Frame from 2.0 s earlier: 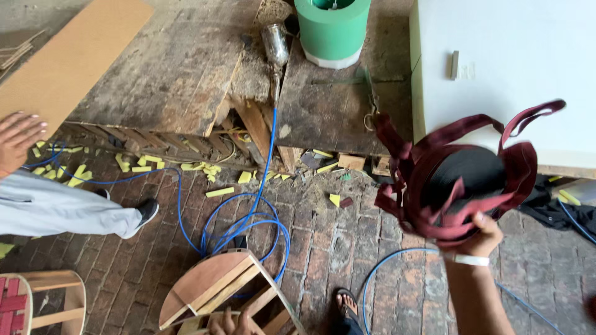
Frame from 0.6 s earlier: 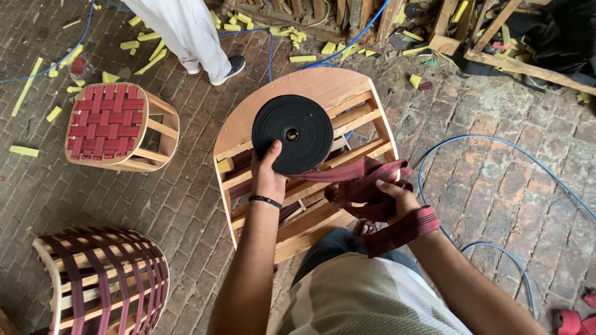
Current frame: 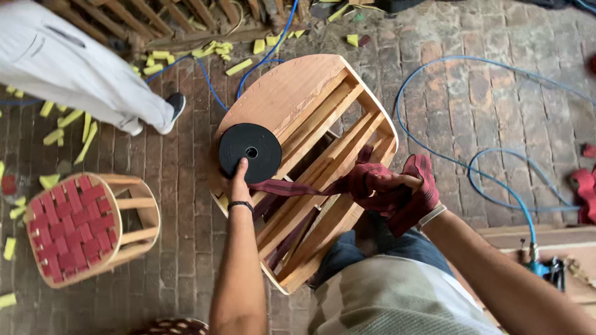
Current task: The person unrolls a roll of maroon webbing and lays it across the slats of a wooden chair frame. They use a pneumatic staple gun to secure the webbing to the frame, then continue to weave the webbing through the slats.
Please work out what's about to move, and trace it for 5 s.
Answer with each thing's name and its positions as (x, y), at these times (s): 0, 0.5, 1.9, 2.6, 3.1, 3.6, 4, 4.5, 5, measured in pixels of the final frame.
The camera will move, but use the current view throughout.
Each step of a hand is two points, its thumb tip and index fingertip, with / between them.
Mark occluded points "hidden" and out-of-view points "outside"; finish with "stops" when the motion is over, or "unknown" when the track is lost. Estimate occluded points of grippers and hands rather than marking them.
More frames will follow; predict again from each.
roll of maroon webbing with black sides: (250, 153) (283, 140) (512, 240) (514, 308) outside outside outside outside outside
long maroon webbing strap: (377, 186) (414, 224) outside (434, 334) (427, 301) (449, 279) (444, 252) (471, 320) (471, 320)
left hand: (245, 157)/(228, 153) (275, 145)/(265, 137) (503, 239)/(503, 211) (510, 300)/(506, 274) (502, 327)/(473, 323) (464, 260)/(448, 266) (452, 170)/(450, 175) outside outside
right hand: (392, 167)/(376, 174) (447, 221)/(426, 219) outside outside outside outside outside outside outside

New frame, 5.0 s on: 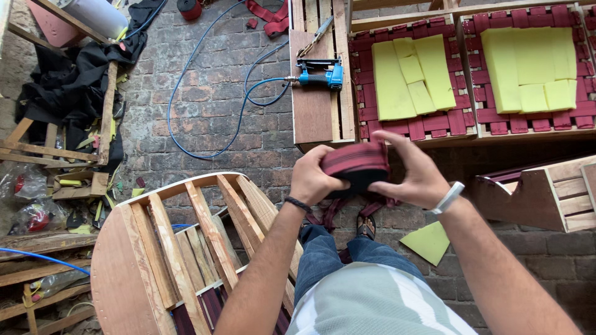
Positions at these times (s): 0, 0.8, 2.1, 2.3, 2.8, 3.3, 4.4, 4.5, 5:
roll of maroon webbing with black sides: (355, 167) (385, 133) (461, 99) (394, 114) (402, 115) (379, 116) (352, 116) (355, 111) (344, 116)
long maroon webbing strap: (335, 209) (367, 196) (323, 175) (364, 169) (318, 181) (362, 189) (364, 191) (377, 182) (328, 181)
left hand: (347, 184)/(338, 156) (364, 192)/(364, 186) (260, 168)/(243, 158) (371, 182)/(363, 147) (261, 188)/(249, 181) (356, 185)/(356, 178) (390, 173)/(385, 157) (374, 177)/(373, 175) (383, 179)/(373, 153)
right hand: (371, 190)/(376, 135) (404, 150)/(415, 120) (463, 121)/(474, 90) (400, 133)/(406, 104) (415, 131)/(427, 95) (381, 133)/(414, 90) (355, 135)/(389, 79) (357, 134)/(396, 76) (348, 134)/(381, 79)

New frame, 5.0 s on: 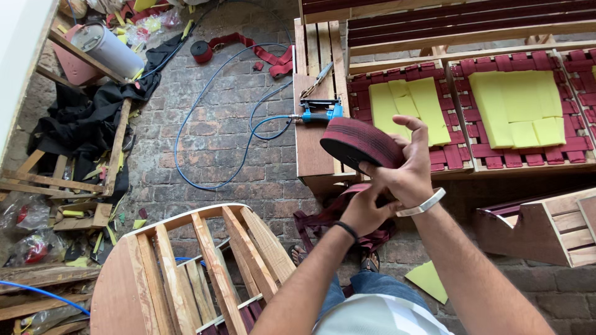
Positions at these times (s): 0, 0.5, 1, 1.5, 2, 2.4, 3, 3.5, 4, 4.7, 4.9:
roll of maroon webbing with black sides: (362, 148) (372, 138) (386, 132) (378, 136) (363, 136) (363, 135) (365, 141) (366, 147) (370, 147) (356, 181) (360, 163)
long maroon webbing strap: (340, 209) (347, 216) (348, 212) (348, 204) (351, 208) (344, 227) (368, 231) (368, 240) (365, 243) (344, 224) (341, 225)
left hand: (394, 210)/(384, 185) (336, 198)/(331, 172) (311, 205)/(292, 188) (310, 208)/(291, 204) (321, 204)/(309, 206) (384, 197)/(378, 175) (381, 188)/(380, 183) (383, 198)/(373, 175) (389, 209)/(369, 178) (314, 229)/(316, 233) (317, 241)/(317, 237)
right hand: (365, 165)/(398, 117) (375, 157)/(405, 111) (383, 154)/(418, 106) (374, 152)/(407, 103) (367, 158)/(397, 107) (359, 154)/(392, 101) (362, 158)/(394, 109) (360, 163)/(394, 114) (365, 162)/(397, 116) (358, 179)/(361, 177) (364, 167)/(363, 173)

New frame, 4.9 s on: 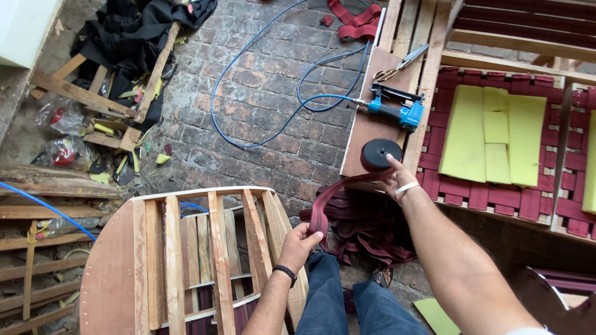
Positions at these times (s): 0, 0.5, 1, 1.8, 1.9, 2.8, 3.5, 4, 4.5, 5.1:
roll of maroon webbing with black sides: (381, 154) (297, 148) stops
long maroon webbing strap: (349, 219) (333, 215) (321, 238) (333, 236) (337, 235) (328, 191) (326, 201) (325, 190) (332, 186) (330, 201)
left hand: (320, 232)/(322, 227) (327, 209)/(333, 201) (317, 252)/(331, 218) (261, 132)/(266, 131) (278, 152)/(282, 148) (261, 115)/(265, 111) (271, 131)/(270, 102) (258, 138)/(250, 117) (259, 138)/(255, 120) (286, 159)/(287, 144)
right hand: (386, 157)/(384, 163) (322, 247)/(317, 230) (321, 256)/(318, 249) (343, 253)/(341, 247) (341, 247)/(339, 239) (351, 244)/(350, 237) (355, 253)/(355, 246) (368, 254)/(364, 248) (369, 248)/(369, 246) (362, 238)/(361, 236)

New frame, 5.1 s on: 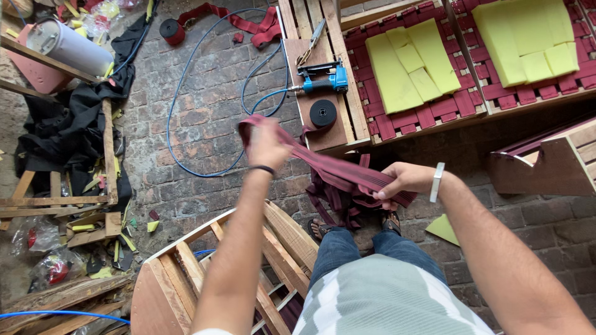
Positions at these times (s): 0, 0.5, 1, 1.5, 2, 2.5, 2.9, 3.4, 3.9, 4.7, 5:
long maroon webbing strap: (340, 172) (341, 172) (344, 178) (336, 153) (331, 164) (331, 148) (342, 155) (343, 156) (340, 156) (348, 164) (329, 150)
left hand: (287, 147)/(283, 133) (291, 153)/(283, 126) (306, 155)/(299, 121) (262, 137)/(258, 124) (260, 133)/(234, 118) (258, 132)/(242, 114) (283, 136)/(290, 125) (287, 137)/(297, 126) (280, 139)/(287, 127) (321, 149)/(312, 112) (233, 106)/(242, 100)
right hand: (379, 195)/(377, 195) (382, 193)/(378, 191) (383, 192)/(379, 191) (384, 193)/(382, 192) (388, 190)/(385, 190) (397, 191)/(393, 189) (390, 190)/(386, 188) (393, 190)/(389, 188) (397, 189)/(391, 188) (381, 183)/(377, 182) (406, 182)/(398, 180)

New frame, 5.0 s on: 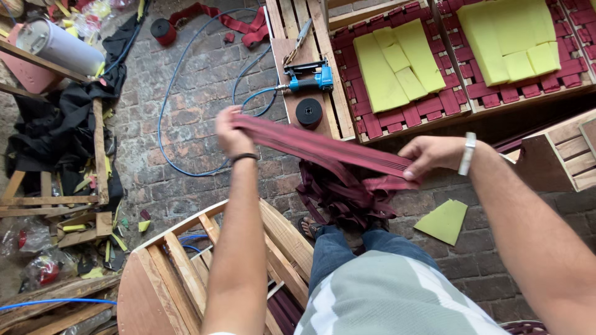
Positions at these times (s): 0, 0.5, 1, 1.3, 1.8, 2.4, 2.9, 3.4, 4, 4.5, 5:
long maroon webbing strap: (326, 149) (334, 147) (342, 143) (358, 158) (348, 165) (371, 158) (348, 164) (346, 157) (346, 146) (366, 87) (327, 143)
left hand: (227, 106)/(236, 100) (253, 134)/(260, 121) (283, 127)/(290, 120) (346, 166)/(340, 126) (324, 159)/(316, 122) (362, 161)/(364, 129) (318, 159)/(302, 118) (281, 149)/(265, 124) (227, 130)/(235, 120) (229, 142)/(233, 131) (290, 135)/(296, 122)
right hand: (405, 179)/(397, 178) (403, 181)/(399, 178) (396, 175)/(391, 173) (376, 169)/(375, 169) (387, 167)/(378, 168) (383, 166)/(381, 168) (384, 166)/(384, 167) (408, 166)/(410, 166) (428, 161)/(427, 162) (500, 59)/(512, 48) (355, 167)/(360, 167)

